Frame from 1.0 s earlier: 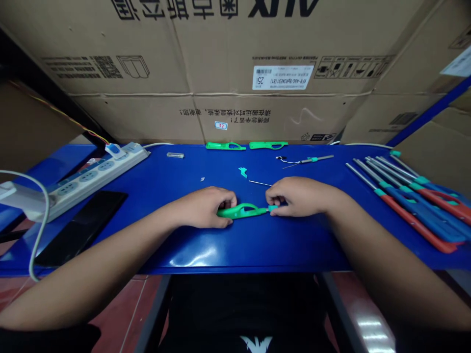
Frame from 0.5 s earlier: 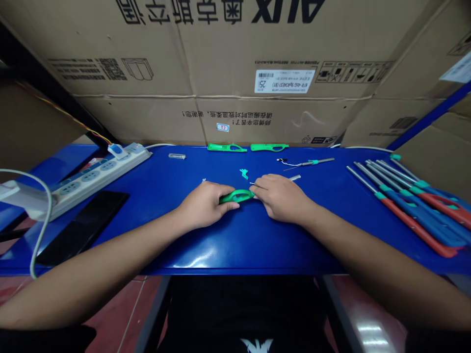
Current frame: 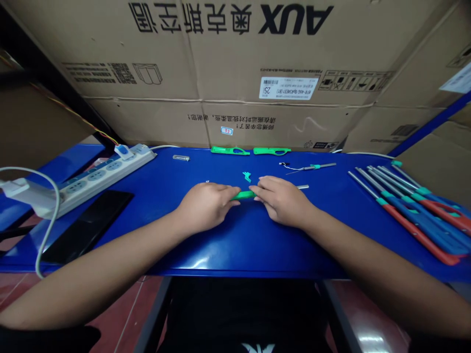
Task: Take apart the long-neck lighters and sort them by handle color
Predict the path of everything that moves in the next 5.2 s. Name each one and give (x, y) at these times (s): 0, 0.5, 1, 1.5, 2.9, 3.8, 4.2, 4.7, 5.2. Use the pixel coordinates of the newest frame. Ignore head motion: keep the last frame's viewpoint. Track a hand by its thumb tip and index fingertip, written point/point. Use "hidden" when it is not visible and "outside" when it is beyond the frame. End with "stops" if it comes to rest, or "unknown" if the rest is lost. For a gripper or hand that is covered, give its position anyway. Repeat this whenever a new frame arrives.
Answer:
green long-neck lighter: (247, 195) (250, 192) (249, 182) (242, 182) (264, 159) (259, 170) (251, 184) (238, 207) (236, 207)
left hand: (238, 201)/(240, 193) (235, 199)/(242, 193) (246, 194)/(243, 191) (246, 177)/(241, 180) (242, 225)/(228, 231) (208, 184)/(205, 185) (184, 158)/(182, 161) (250, 199)/(240, 201) (253, 189)/(252, 191)
right hand: (257, 196)/(248, 191) (258, 195)/(257, 193) (261, 183)/(258, 178) (233, 213)/(244, 222) (265, 174)/(263, 165) (264, 181)/(259, 166) (258, 195)/(249, 182) (248, 201)/(245, 195) (254, 188)/(251, 189)

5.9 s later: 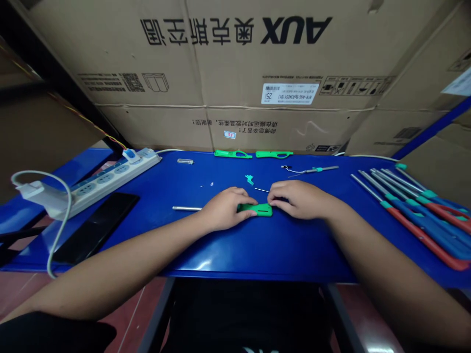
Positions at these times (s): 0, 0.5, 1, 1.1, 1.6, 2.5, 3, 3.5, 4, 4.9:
small purple-handled screwdriver: (263, 190) (263, 190) (263, 190) (263, 190) (263, 190) (263, 190) (263, 190) (263, 190) (274, 192) (263, 191)
left hand: (257, 215)/(260, 206) (256, 214)/(259, 205) (248, 213)/(252, 206) (245, 212)/(249, 206) (259, 208)/(259, 206) (252, 217)/(255, 206) (252, 216)/(255, 207) (252, 216)/(255, 207) (252, 216)/(256, 205) (255, 221)/(258, 209)
right hand: (272, 203)/(270, 208) (272, 205)/(269, 209) (279, 211)/(275, 210) (279, 210)/(278, 212) (262, 203)/(259, 205) (262, 205)/(258, 208) (261, 207)/(255, 208) (262, 210)/(257, 212) (278, 200)/(277, 194) (276, 181)/(269, 174)

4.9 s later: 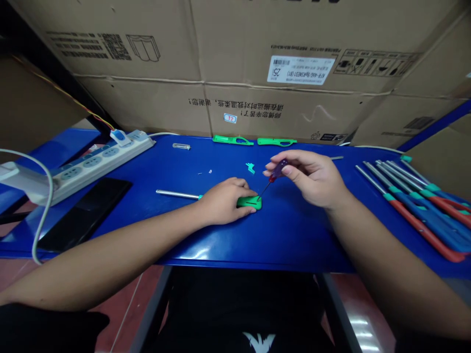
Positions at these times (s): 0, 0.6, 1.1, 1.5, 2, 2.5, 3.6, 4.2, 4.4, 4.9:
green long-neck lighter: (241, 202) (241, 201) (249, 211) (246, 211) (245, 211) (244, 210) (249, 207) (249, 207) (249, 206) (228, 202)
left hand: (255, 210)/(258, 198) (255, 210)/(258, 198) (271, 195)/(261, 199) (271, 198)/(265, 203) (265, 199)/(267, 204) (263, 196)/(266, 204) (260, 212)/(269, 199) (259, 210)/(269, 199) (260, 211)/(265, 202) (225, 208)/(235, 193)
right hand: (282, 169)/(274, 161) (278, 173)/(269, 167) (249, 164)/(279, 174) (266, 169)/(282, 173) (266, 173)/(285, 173) (268, 180)/(272, 176) (266, 185)/(274, 182) (260, 185)/(271, 183) (256, 182)/(276, 185) (266, 166)/(280, 175)

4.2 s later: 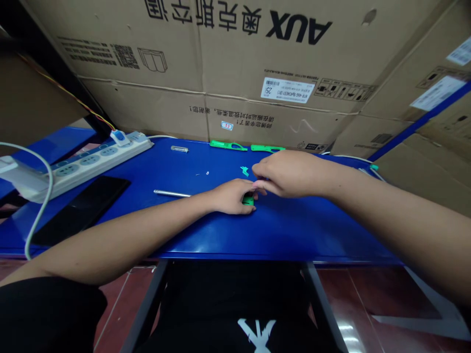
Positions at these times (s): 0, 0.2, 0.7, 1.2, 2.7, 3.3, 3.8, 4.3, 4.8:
green long-neck lighter: (246, 200) (246, 200) (226, 197) (231, 190) (384, 207) (363, 210) (369, 214) stops
green lighter handle half-shell: (228, 145) (228, 145) (228, 145) (228, 145) (228, 145) (228, 145) (232, 144) (231, 144) (243, 164)
metal lighter neck with wires: (313, 164) (313, 164) (313, 164) (313, 164) (313, 164) (313, 164) (315, 163) (301, 167) (291, 200)
left hand: (253, 208)/(261, 198) (254, 209)/(257, 201) (222, 206)/(230, 193) (222, 197)/(230, 186) (258, 257)/(253, 250) (260, 244)/(254, 238) (220, 147)/(221, 143) (215, 145)/(213, 146) (220, 168)/(219, 171)
right hand: (254, 184)/(263, 183) (251, 181)/(268, 184) (260, 168)/(272, 177) (265, 182)/(267, 179) (380, 209)/(377, 199) (365, 214)/(368, 213) (315, 171)/(311, 166) (297, 166)/(293, 167) (280, 208)/(277, 211)

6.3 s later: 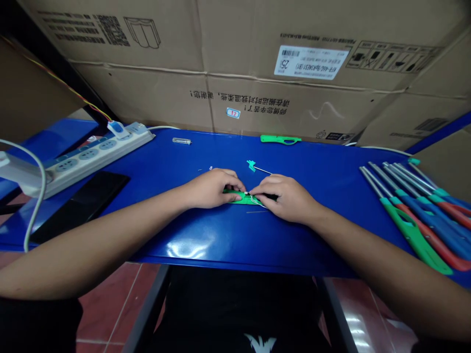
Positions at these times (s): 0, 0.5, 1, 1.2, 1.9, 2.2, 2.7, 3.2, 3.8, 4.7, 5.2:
green lighter handle half-shell: (246, 199) (244, 199) (245, 200) (247, 200) (251, 200) (252, 200) (255, 201) stops
metal lighter neck with wires: (263, 204) (262, 206) (261, 205) (266, 207) (285, 208) (293, 209) (294, 206) (273, 207) (276, 206) (292, 199) (290, 200)
left hand: (242, 199)/(247, 195) (241, 198)/(246, 195) (243, 193)/(246, 195) (243, 192)/(247, 194) (243, 195)/(246, 196) (249, 197)/(246, 197) (250, 203)/(261, 202) (254, 206)/(256, 208) (253, 207)/(256, 209) (253, 217)/(255, 214) (252, 214)/(255, 213)
right hand: (258, 196)/(248, 197) (258, 197)/(250, 199) (258, 197)/(247, 200) (261, 196)/(248, 198) (281, 209)/(280, 209) (285, 213)/(282, 213) (285, 210)/(280, 210) (272, 208)/(267, 211) (272, 206)/(263, 211) (287, 207)/(278, 203) (283, 202)/(274, 205)

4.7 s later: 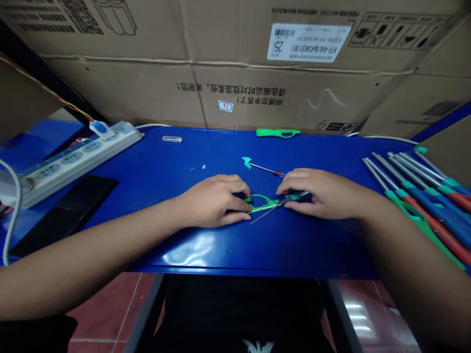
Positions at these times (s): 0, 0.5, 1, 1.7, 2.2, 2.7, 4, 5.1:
green lighter handle half-shell: (252, 203) (252, 203) (252, 204) (252, 204) (251, 203) (251, 203) (241, 202) (241, 202)
metal lighter neck with wires: (290, 198) (287, 199) (290, 199) (291, 199) (290, 200) (279, 204) (291, 202) (291, 202)
small clear gas tank: (171, 139) (171, 139) (171, 139) (171, 139) (171, 139) (171, 139) (171, 139) (186, 168)
left hand: (249, 218)/(251, 214) (247, 215)/(252, 214) (247, 215)/(252, 213) (248, 216)/(250, 214) (247, 215)/(250, 213) (247, 216)/(250, 215) (233, 188)/(243, 177) (187, 170)/(187, 166)
right hand: (285, 206)/(275, 202) (281, 201)/(271, 204) (280, 203)/(274, 206) (277, 208)/(270, 205) (278, 203)/(274, 209) (277, 203)/(279, 206) (285, 181)/(285, 184) (261, 174)/(256, 172)

